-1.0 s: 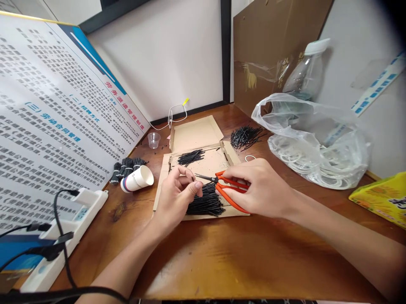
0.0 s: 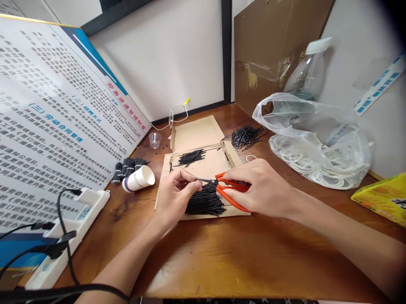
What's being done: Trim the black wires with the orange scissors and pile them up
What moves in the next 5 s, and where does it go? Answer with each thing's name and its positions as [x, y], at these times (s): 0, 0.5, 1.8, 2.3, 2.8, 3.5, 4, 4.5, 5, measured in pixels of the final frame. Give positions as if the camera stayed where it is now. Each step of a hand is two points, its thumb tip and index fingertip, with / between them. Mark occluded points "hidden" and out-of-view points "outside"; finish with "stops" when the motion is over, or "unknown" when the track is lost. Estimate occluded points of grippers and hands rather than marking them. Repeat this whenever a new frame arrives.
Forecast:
orange scissors: [224, 186] [224, 187] [224, 187] [224, 185] [224, 184] [222, 184] [223, 184] [228, 170] [229, 167]
short black wire: [195, 179] [195, 179] [195, 179] [195, 178] [195, 176] [193, 175] [195, 176] [195, 160] [191, 165]
left hand: [203, 180]/[192, 184] [203, 180]/[192, 184] [202, 182]/[193, 185] [202, 180]/[194, 186] [200, 179]/[193, 184] [199, 178]/[192, 182] [199, 177]/[192, 182] [192, 165]/[194, 168] [194, 177]/[195, 179]
right hand: [223, 185]/[235, 195] [224, 187]/[235, 194] [223, 188]/[237, 195] [224, 185]/[238, 194] [223, 185]/[239, 193] [222, 183]/[239, 193] [222, 185]/[239, 193] [226, 172]/[237, 180] [228, 168]/[241, 175]

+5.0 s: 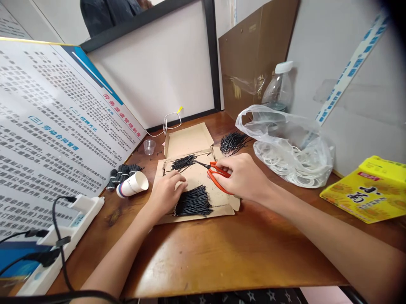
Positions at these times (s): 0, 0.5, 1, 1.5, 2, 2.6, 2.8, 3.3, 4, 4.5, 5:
orange scissors: [214, 171] [215, 175] [211, 183] [209, 187] [210, 187] [210, 187] [209, 188] [210, 189] [209, 186] [214, 173] [213, 175]
short black wire: hidden [188, 188] [178, 181] [177, 181] [178, 181] [179, 181] [179, 182] [179, 183] [178, 182] [184, 166] [182, 177]
left hand: [186, 182]/[186, 184] [186, 188]/[188, 192] [183, 182]/[189, 182] [183, 184]/[187, 186] [183, 183]/[187, 186] [184, 183]/[188, 186] [185, 184]/[187, 187] [185, 184]/[187, 187] [185, 185]/[186, 188] [184, 167]/[184, 170] [189, 190]/[192, 194]
right hand: [213, 173]/[225, 179] [213, 176]/[221, 181] [208, 185]/[217, 189] [206, 187]/[215, 194] [207, 186]/[215, 192] [207, 186]/[219, 192] [207, 188]/[219, 194] [207, 188]/[221, 195] [206, 185]/[218, 193] [212, 172]/[225, 180] [211, 174]/[222, 181]

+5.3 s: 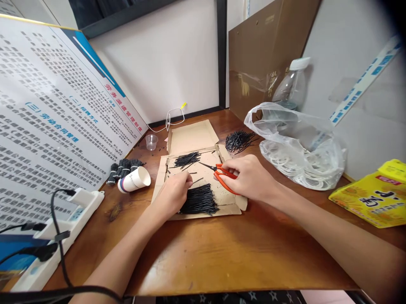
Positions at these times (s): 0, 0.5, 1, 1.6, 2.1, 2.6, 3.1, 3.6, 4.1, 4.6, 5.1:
orange scissors: [221, 174] [221, 175] [221, 175] [221, 176] [220, 176] [221, 177] [220, 178] [220, 180] [219, 181] stops
short black wire: [196, 182] [192, 177] [192, 172] [193, 173] [193, 172] [195, 174] [194, 173] [191, 170] [193, 173] stops
left hand: [188, 182]/[190, 187] [188, 177]/[188, 183] [188, 173]/[190, 176] [189, 174]/[192, 177] [189, 174]/[191, 179] [191, 175]/[193, 179] [190, 176]/[194, 177] [189, 170]/[194, 173] [196, 175]/[193, 179] [197, 178]/[190, 180] [196, 177]/[189, 179]
right hand: [219, 173]/[228, 180] [220, 175]/[233, 181] [220, 175]/[232, 181] [220, 175]/[231, 182] [220, 176]/[230, 183] [219, 176]/[230, 183] [218, 179]/[228, 185] [217, 180]/[225, 186] [218, 181]/[223, 187] stops

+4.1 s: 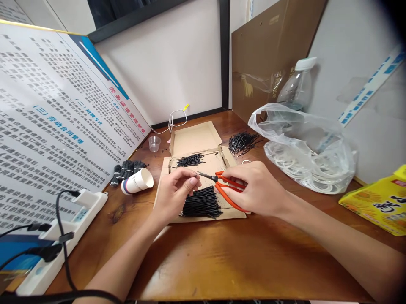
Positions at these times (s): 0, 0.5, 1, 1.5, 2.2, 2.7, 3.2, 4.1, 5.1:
left hand: [199, 177]/[196, 181] [200, 179]/[194, 181] [199, 179]/[192, 181] [200, 180]/[192, 183] [200, 179]/[190, 183] stops
right hand: [222, 183]/[227, 189] [219, 185]/[225, 191] [221, 185]/[225, 191] [220, 186]/[224, 192] [220, 187]/[227, 194] [219, 187]/[228, 196] [220, 186]/[226, 194] [220, 188]/[235, 197] [219, 190]/[235, 197]

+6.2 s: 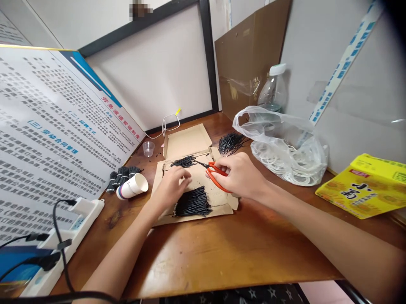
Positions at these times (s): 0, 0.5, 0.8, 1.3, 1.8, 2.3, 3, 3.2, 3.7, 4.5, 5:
orange scissors: [214, 171] [213, 174] [211, 182] [210, 185] [209, 187] stops
short black wire: hidden [191, 189] [186, 179] stops
left hand: [190, 177]/[190, 180] [188, 188]/[190, 192] [184, 183]/[186, 183] [183, 184]/[187, 186] [182, 184]/[187, 190] [185, 184]/[187, 191] [185, 184]/[189, 189] [185, 184]/[190, 189] [186, 183]/[191, 189] [184, 183]/[187, 185] [186, 184]/[188, 188]
right hand: [211, 170]/[224, 178] [208, 174]/[221, 180] [207, 183]/[219, 188] [206, 185]/[217, 191] [206, 187]/[214, 192] [205, 186]/[213, 192] [206, 187]/[214, 193] [206, 187]/[216, 194] stops

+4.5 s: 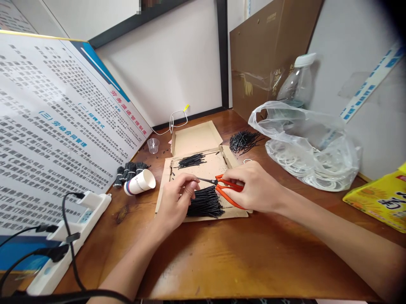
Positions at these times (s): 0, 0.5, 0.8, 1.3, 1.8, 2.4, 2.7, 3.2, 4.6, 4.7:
orange scissors: [223, 186] [222, 188] [221, 189] [221, 188] [222, 188] [222, 188] [221, 189] [222, 189] [224, 175] [224, 176]
short black wire: [197, 179] [197, 181] [197, 182] [197, 181] [196, 181] [196, 180] [196, 181] [197, 181] [196, 166] [197, 161]
left hand: [195, 181]/[199, 184] [197, 183]/[199, 187] [196, 184]/[197, 187] [196, 183]/[197, 188] [198, 183]/[197, 188] [198, 183]/[197, 188] [198, 184]/[196, 189] [199, 184]/[197, 189] [194, 168]/[197, 170] [196, 162]/[198, 164]
right hand: [221, 186]/[236, 194] [220, 187]/[233, 195] [220, 187]/[228, 195] [221, 187]/[234, 196] [220, 187]/[234, 195] [218, 188]/[233, 194] [219, 188]/[233, 195] [220, 188]/[233, 196] [219, 175]/[234, 185] [219, 175]/[236, 184]

